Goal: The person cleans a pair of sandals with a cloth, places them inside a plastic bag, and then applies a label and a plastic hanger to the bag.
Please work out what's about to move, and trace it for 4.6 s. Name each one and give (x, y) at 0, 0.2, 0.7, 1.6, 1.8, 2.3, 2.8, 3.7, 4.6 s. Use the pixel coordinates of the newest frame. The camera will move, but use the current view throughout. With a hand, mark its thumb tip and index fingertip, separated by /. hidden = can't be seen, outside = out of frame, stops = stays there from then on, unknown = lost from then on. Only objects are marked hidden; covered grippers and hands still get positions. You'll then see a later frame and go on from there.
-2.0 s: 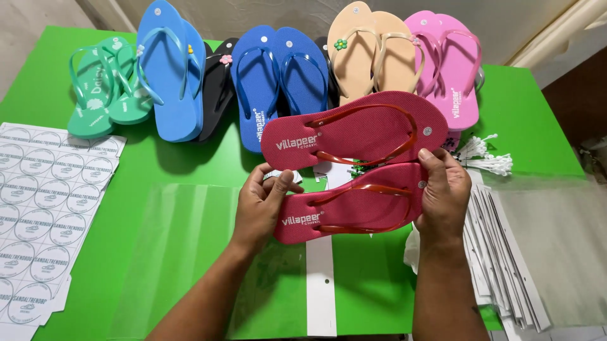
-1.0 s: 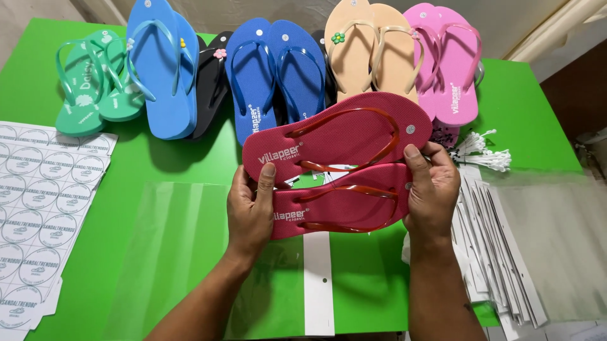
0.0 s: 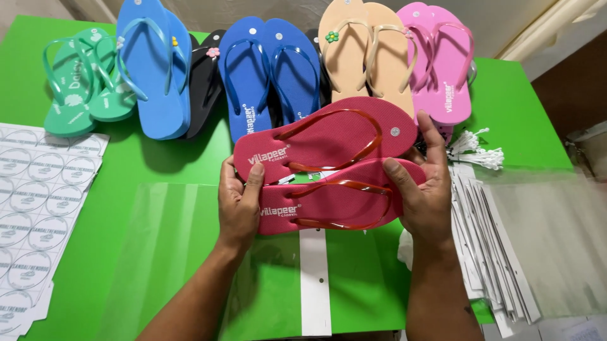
pair of red flip-flops: (328, 169) (329, 174) (332, 179) (438, 252) (439, 256) (438, 257) (439, 257) (440, 249) (397, 255)
clear plastic bag with white header: (222, 260) (222, 260) (222, 260) (222, 260) (222, 260) (220, 264) (223, 262) (216, 267) (208, 257)
left hand: (261, 159)/(256, 157) (257, 171)/(252, 169) (267, 158)/(271, 175) (317, 229)/(307, 223) (334, 276)/(319, 249) (337, 276)/(317, 238) (327, 278)/(327, 247) (311, 268)/(306, 251) (298, 252)/(296, 203)
right hand: (388, 158)/(423, 114) (385, 161)/(413, 116) (389, 176)/(417, 119) (485, 257)/(505, 226) (490, 261)/(500, 228) (495, 269)/(501, 231) (494, 270)/(502, 231) (500, 260)/(508, 224) (449, 273)/(469, 224)

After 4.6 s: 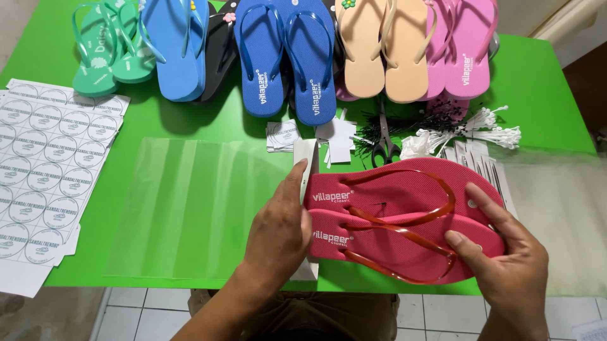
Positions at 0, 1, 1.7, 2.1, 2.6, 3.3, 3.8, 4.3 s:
pair of red flip-flops: (398, 218) (327, 231) (298, 222) (284, 208) (261, 202) (251, 190) (251, 200) (248, 197)
clear plastic bag with white header: (218, 208) (242, 182) (243, 181) (254, 188) (252, 204) (268, 205) (264, 206) (261, 203)
left hand: (302, 210)/(302, 162) (283, 255)/(272, 207) (291, 249)/(287, 217) (297, 259)/(311, 231) (332, 281)/(347, 247) (228, 151)/(229, 144) (233, 166)/(226, 141) (230, 163)/(216, 134)
right hand: (448, 235)/(473, 189) (370, 256)/(371, 224) (343, 266)/(349, 222) (327, 251)/(331, 223) (297, 237)/(344, 239) (317, 210)/(327, 186) (312, 226)/(317, 219) (320, 215)/(313, 203)

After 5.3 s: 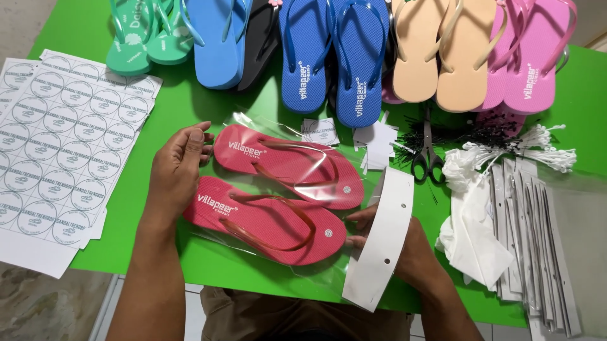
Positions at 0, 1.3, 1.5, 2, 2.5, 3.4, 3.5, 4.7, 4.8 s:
small square logo label: (321, 131) (321, 131) (321, 131) (321, 131) (323, 132) (323, 132) (323, 133) (395, 200) (389, 201)
left hand: (200, 132)/(212, 126) (265, 183)/(257, 140) (264, 184)/(255, 140) (262, 190)/(253, 145) (326, 144)/(328, 126) (334, 135)/(324, 135) (334, 133)/(323, 135) (389, 209)/(407, 196) (388, 186)/(385, 161)
right hand: (347, 244)/(350, 221) (327, 252)/(345, 191) (331, 250)/(346, 193) (380, 215)/(380, 216) (405, 235)/(392, 219) (407, 258)/(392, 241) (406, 258)/(392, 241) (414, 210)/(403, 217) (416, 209)/(403, 215)

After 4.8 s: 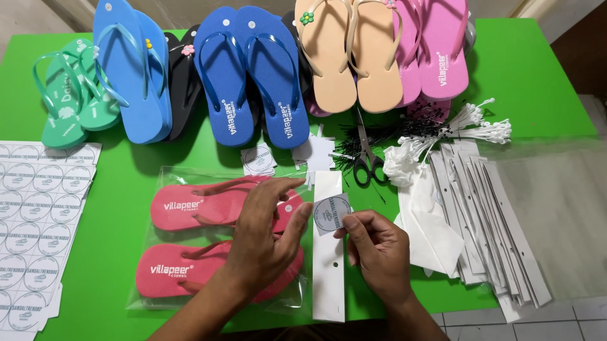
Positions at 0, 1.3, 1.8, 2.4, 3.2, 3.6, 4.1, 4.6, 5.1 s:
pair of red flip-flops: (220, 237) (220, 237) (220, 237) (220, 237) (220, 237) (239, 276) (283, 242) (290, 240) (293, 241)
clear plastic bag with white header: (240, 241) (229, 241) (221, 239) (230, 239) (241, 235) (253, 269) (281, 229) (286, 226) (288, 226)
small square logo label: (332, 214) (305, 233) (280, 230) (282, 226) (282, 226) (290, 245) (279, 179) (285, 184) (286, 186)
left hand: (307, 208)/(301, 184) (330, 328)/(310, 326) (321, 326)/(303, 327) (311, 320)/(302, 315) (258, 184)/(253, 159) (294, 184)/(297, 180) (225, 145)/(228, 152) (259, 157)/(252, 159) (245, 153)/(244, 160)
right hand: (348, 220)/(340, 228) (323, 232)/(322, 247) (285, 225)/(299, 232) (321, 225)/(334, 230) (317, 209)/(316, 198) (306, 206)/(298, 195) (335, 157)/(332, 162) (325, 150)/(323, 159) (332, 146)/(325, 157)

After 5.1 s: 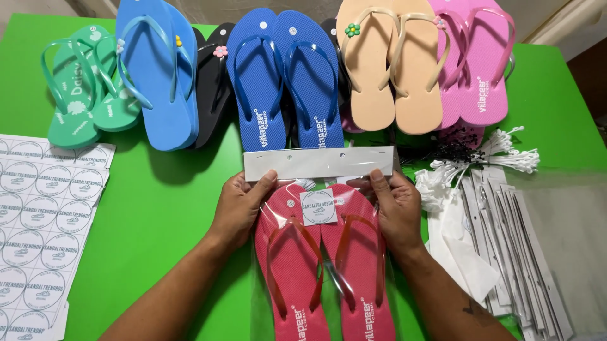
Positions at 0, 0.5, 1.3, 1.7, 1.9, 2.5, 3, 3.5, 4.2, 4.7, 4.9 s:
pair of red flip-flops: (324, 265) (324, 260) (310, 262) (313, 263) (317, 263) (324, 268) (320, 251) (310, 206) (328, 212) (385, 221) (451, 210)
clear plastic bag with white header: (323, 251) (325, 246) (313, 248) (315, 249) (319, 248) (326, 251) (316, 231) (299, 183) (315, 191) (379, 200) (442, 193)
small square logo label: (319, 207) (322, 204) (314, 211) (316, 211) (318, 212) (323, 213) (302, 188) (278, 149) (286, 159) (346, 162) (419, 145)
left hand: (283, 171)/(279, 177) (264, 160)/(279, 164) (276, 172)/(280, 175) (275, 173)/(283, 174) (273, 174)/(282, 177) (284, 169)/(290, 183) (252, 143)/(269, 166) (211, 137)/(233, 143) (220, 155)/(245, 152) (293, 150)/(314, 149) (341, 145)/(333, 127)
right hand: (374, 170)/(364, 180) (396, 169)/(372, 177) (370, 175)/(363, 185) (381, 164)/(365, 181) (388, 165)/(367, 178) (387, 170)/(371, 182) (406, 168)/(346, 180) (377, 248)/(361, 237) (373, 250)/(372, 227) (426, 264)/(428, 238) (500, 258)/(503, 231)

